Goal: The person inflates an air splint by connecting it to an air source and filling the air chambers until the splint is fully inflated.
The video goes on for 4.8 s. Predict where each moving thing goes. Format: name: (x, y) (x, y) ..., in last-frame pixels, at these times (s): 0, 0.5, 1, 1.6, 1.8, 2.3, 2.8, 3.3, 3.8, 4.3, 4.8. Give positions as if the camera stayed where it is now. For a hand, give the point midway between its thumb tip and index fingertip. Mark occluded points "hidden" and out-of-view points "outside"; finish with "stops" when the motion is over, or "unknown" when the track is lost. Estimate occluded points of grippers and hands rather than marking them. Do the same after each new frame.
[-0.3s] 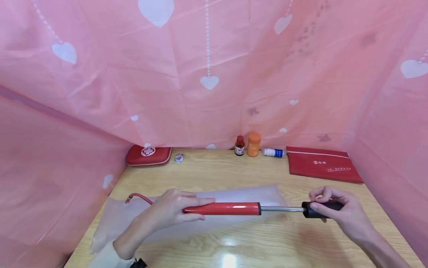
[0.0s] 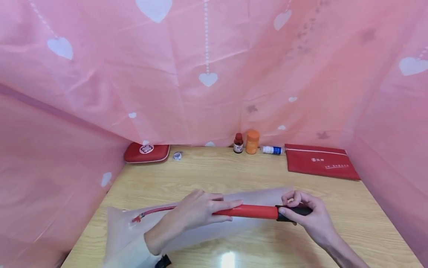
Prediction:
red hand air pump with hose: (246, 211) (232, 204) (242, 214) (249, 209) (250, 213) (251, 223) (253, 224) (246, 227) (241, 223) (252, 221) (245, 223)
translucent inflatable air splint: (201, 216) (201, 216) (201, 216) (201, 216) (201, 216) (201, 216) (201, 216) (225, 192) stops
left hand: (243, 213) (225, 207) (246, 213) (246, 203) (245, 206) (222, 216) (224, 212) (184, 197) (171, 195) (171, 191) (169, 188)

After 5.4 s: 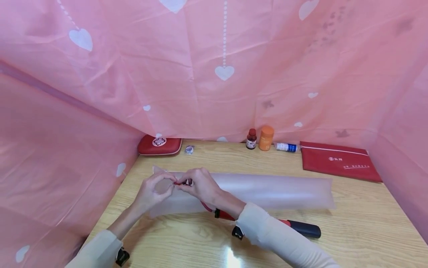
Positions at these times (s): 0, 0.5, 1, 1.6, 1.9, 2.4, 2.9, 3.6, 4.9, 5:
red hand air pump with hose: (259, 222) (264, 224) (286, 228) (298, 234) (299, 233) (313, 238) stops
left hand: (181, 184) (183, 185) (182, 182) (183, 178) (184, 177) (185, 178) (183, 178) (182, 175) (167, 171) (167, 173)
right hand: (182, 186) (186, 188) (202, 193) (208, 224) (208, 229) (202, 212) (192, 173) (185, 172) stops

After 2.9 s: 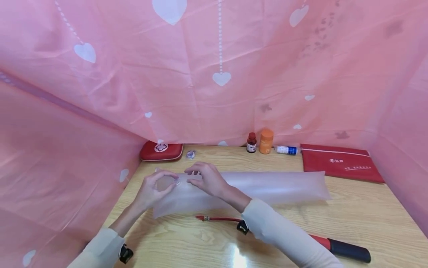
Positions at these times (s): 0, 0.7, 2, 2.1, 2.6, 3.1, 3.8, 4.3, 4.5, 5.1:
left hand: (184, 181) (183, 179) (168, 175) (168, 177) (178, 181) (174, 177) (182, 180) stops
right hand: (192, 176) (185, 175) (183, 177) (183, 177) (183, 181) (184, 182) (186, 181) (186, 182) (186, 183) (187, 186)

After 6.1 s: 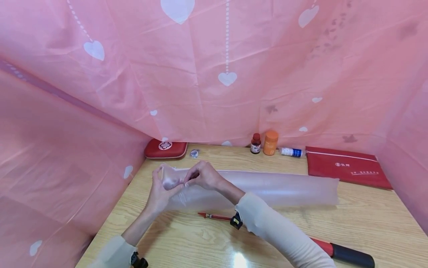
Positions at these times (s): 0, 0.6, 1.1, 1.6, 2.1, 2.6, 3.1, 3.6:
left hand: (180, 174) (188, 178) (191, 180) (190, 179) (193, 179) (194, 180) (186, 180) (183, 181)
right hand: (191, 184) (192, 184) (192, 185) (194, 183) (196, 184) (195, 184) (207, 180) (249, 179)

